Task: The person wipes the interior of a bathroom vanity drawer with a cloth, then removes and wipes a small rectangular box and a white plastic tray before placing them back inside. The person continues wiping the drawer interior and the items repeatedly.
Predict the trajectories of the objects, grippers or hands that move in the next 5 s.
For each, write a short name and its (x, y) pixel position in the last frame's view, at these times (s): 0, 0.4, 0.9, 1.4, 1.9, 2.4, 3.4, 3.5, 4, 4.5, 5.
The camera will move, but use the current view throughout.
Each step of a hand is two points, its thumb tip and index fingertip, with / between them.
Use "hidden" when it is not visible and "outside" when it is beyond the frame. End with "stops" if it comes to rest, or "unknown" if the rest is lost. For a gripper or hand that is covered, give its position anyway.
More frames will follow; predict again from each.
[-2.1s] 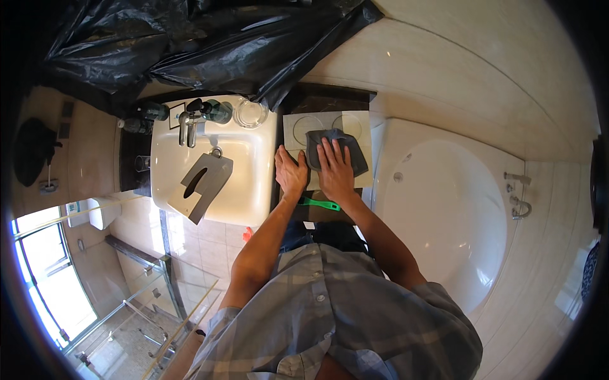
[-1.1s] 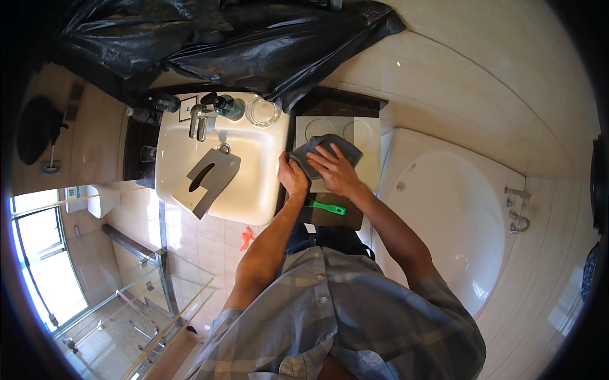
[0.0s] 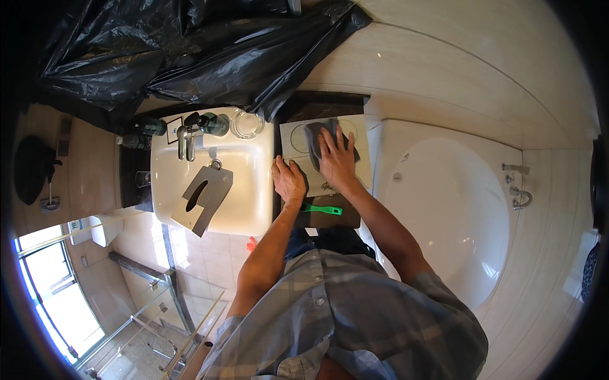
dark gray cleaning cloth: (329, 142) (344, 139) (347, 148) (357, 164) (305, 171) (345, 169) (370, 172) (369, 170) (375, 171) (333, 184) (302, 167)
gray and cream two-drawer box: (323, 155) (323, 155) (323, 155) (323, 155) (323, 155) (323, 155) (324, 155) (324, 157) (348, 153) (339, 154) (319, 156)
left hand: (292, 162)/(279, 156) (292, 161)/(279, 156) (294, 160)/(280, 155) (290, 161)/(277, 156) (279, 159)/(283, 153) (289, 164)/(283, 158) (295, 158)/(281, 159) (297, 157)/(281, 159) (312, 160)/(308, 165) (300, 152)/(303, 151) (281, 165)/(290, 158)
right hand: (323, 155)/(324, 136) (338, 147)/(342, 129) (335, 156)/(334, 138) (345, 172)/(359, 156) (293, 178)/(296, 160) (334, 174)/(345, 157) (369, 163)/(364, 168) (373, 159)/(363, 165) (370, 186)/(380, 167) (329, 204)/(334, 181) (295, 186)/(298, 160)

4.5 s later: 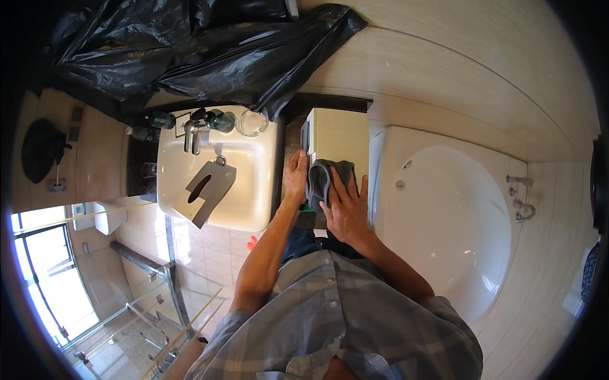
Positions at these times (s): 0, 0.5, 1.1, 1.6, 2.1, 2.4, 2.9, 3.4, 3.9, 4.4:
dark gray cleaning cloth: (329, 183) (300, 165) (307, 175) (316, 123) (333, 169) (322, 119) (334, 179) (340, 135) (355, 173) (365, 199)
gray and cream two-drawer box: (337, 155) (319, 156) (318, 159) (318, 157) (317, 159) (319, 154) (315, 154) (318, 153) (326, 165) (331, 173)
left hand: (301, 152)/(305, 152) (281, 163)/(291, 157) (273, 162)/(287, 158) (294, 160)/(287, 155) (294, 161)/(288, 157) (295, 157)/(291, 153) (277, 151)/(291, 153) (285, 136)/(303, 135) (289, 164)/(299, 155) (299, 192)/(306, 182)
right hand: (324, 202)/(330, 180) (293, 183)/(296, 158) (303, 192)/(302, 165) (304, 130)/(313, 108) (320, 181)/(331, 154) (310, 121)/(318, 100) (333, 198)/(333, 174) (347, 124)/(336, 134) (363, 167)/(354, 164) (357, 194)/(355, 183)

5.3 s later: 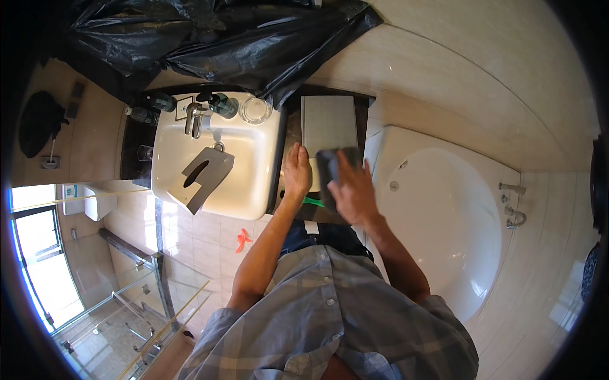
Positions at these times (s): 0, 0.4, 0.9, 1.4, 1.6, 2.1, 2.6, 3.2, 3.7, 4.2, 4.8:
dark gray cleaning cloth: (338, 172) (333, 130) (314, 110) (309, 102) (300, 135) (326, 165) (343, 146) (340, 129) (353, 140) (365, 178) (370, 200)
gray and cream two-drawer box: (329, 143) (320, 127) (318, 128) (323, 127) (323, 125) (330, 130) (333, 128) (335, 126) (336, 128) (343, 157) (339, 163)
left hand: (301, 148)/(296, 145) (307, 144)/(294, 136) (298, 140)/(289, 131) (295, 135)/(291, 128) (278, 139)/(283, 136) (303, 129)/(294, 128) (314, 118)/(306, 113) (313, 116)/(309, 113) (318, 118)/(315, 122) (320, 167)/(315, 150) (317, 208)/(312, 192)
right hand: (332, 183)/(336, 163) (324, 137)/(327, 115) (307, 118)/(309, 96) (298, 106)/(298, 86) (298, 147)/(292, 127) (329, 184)/(317, 170) (341, 153)/(344, 134) (336, 135)/(334, 114) (357, 138)/(367, 121) (354, 180)/(364, 168) (345, 210)/(353, 196)

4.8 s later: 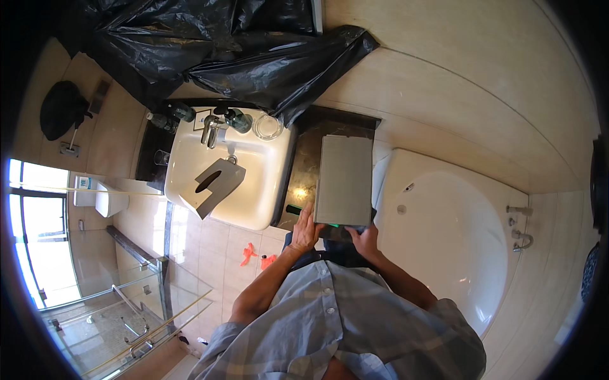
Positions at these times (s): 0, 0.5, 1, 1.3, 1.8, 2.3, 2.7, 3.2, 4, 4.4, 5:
dark gray cleaning cloth: (372, 218) (384, 188) (346, 145) (347, 148) (342, 144) (338, 191) (350, 181) (375, 158) (378, 228) (372, 190) (348, 180)
gray and cream two-drawer box: (344, 180) (336, 163) (341, 163) (339, 163) (340, 163) (341, 163) (343, 162) (348, 168) (350, 190) (345, 166) (345, 161)
left hand: (320, 222)/(316, 206) (299, 194)/(299, 181) (314, 165)/(311, 159) (312, 164)/(310, 160) (305, 162)/(313, 165) (289, 171)/(298, 164) (323, 168)/(316, 164) (334, 159)/(318, 152) (335, 239)/(322, 208) (321, 212)/(318, 193) (319, 165)/(318, 163)
right hand: (347, 226)/(356, 213) (380, 194)/(384, 174) (334, 164)/(339, 141) (329, 166)/(334, 143) (319, 159)/(319, 139) (322, 213)/(315, 196) (351, 193)/(348, 177) (368, 160)/(369, 150) (350, 247)/(366, 226) (357, 212)/(367, 192) (339, 199)/(339, 177)

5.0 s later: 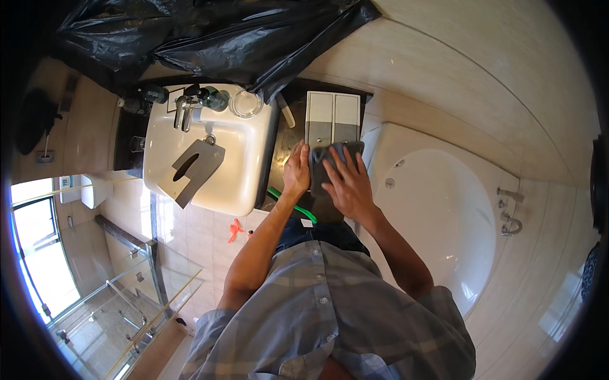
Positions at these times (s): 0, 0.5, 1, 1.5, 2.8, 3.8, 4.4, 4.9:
dark gray cleaning cloth: (336, 164) (337, 176) (339, 177) (334, 102) (342, 146) (341, 177) (370, 116) (384, 127)
gray and cream two-drawer box: (333, 141) (331, 141) (331, 140) (332, 140) (314, 139) (321, 140) (346, 141) (350, 142)
left hand: (304, 147)/(302, 142) (300, 144)/(311, 141) (297, 147)/(296, 143) (317, 144)/(302, 134) (313, 131)/(279, 118) (325, 135)/(291, 122) (309, 176)/(326, 188) (315, 165)/(342, 187)
right hand: (326, 186)/(326, 161) (317, 194)/(315, 173) (336, 193)/(328, 180) (331, 113)/(334, 93) (339, 159)/(338, 147) (343, 167)/(335, 165) (354, 122)/(363, 112) (365, 124)/(369, 129)

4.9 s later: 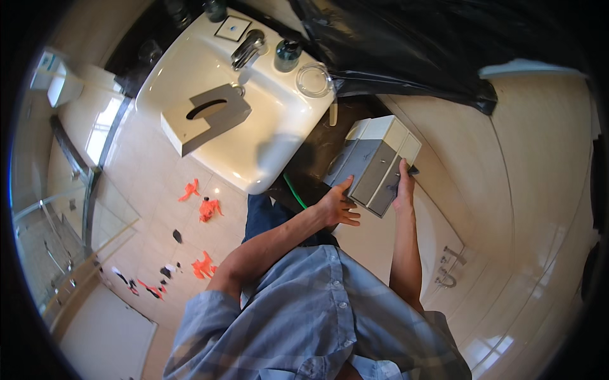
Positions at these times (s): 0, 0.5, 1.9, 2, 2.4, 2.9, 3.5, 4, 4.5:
dark gray cleaning cloth: (413, 170) (383, 188) (353, 171) (352, 196) (333, 225) (320, 205) (302, 179) (319, 172) (333, 168)
gray and cream two-drawer box: (373, 164) (364, 159) (339, 143) (356, 153) (359, 183) (295, 190) (254, 180) stops
small white comb: (333, 112) (333, 112) (333, 112) (333, 112) (333, 112) (333, 112) (333, 112) (339, 124) (345, 136)
left hand: (349, 174)/(353, 201) (369, 150)/(351, 134) (364, 135)/(335, 122) (377, 149)/(350, 131) (385, 196)/(376, 165) (304, 209)/(291, 171) (243, 176)/(236, 139) (252, 151)/(227, 135) (218, 167)/(208, 150)
right hand: (403, 160)/(396, 163) (372, 188)/(365, 187) (362, 172)/(345, 165) (372, 180)/(353, 169) (371, 206)/(361, 192) (315, 208)/(294, 195) (304, 168)/(310, 171) (327, 108)/(329, 108) (333, 143)/(335, 143)

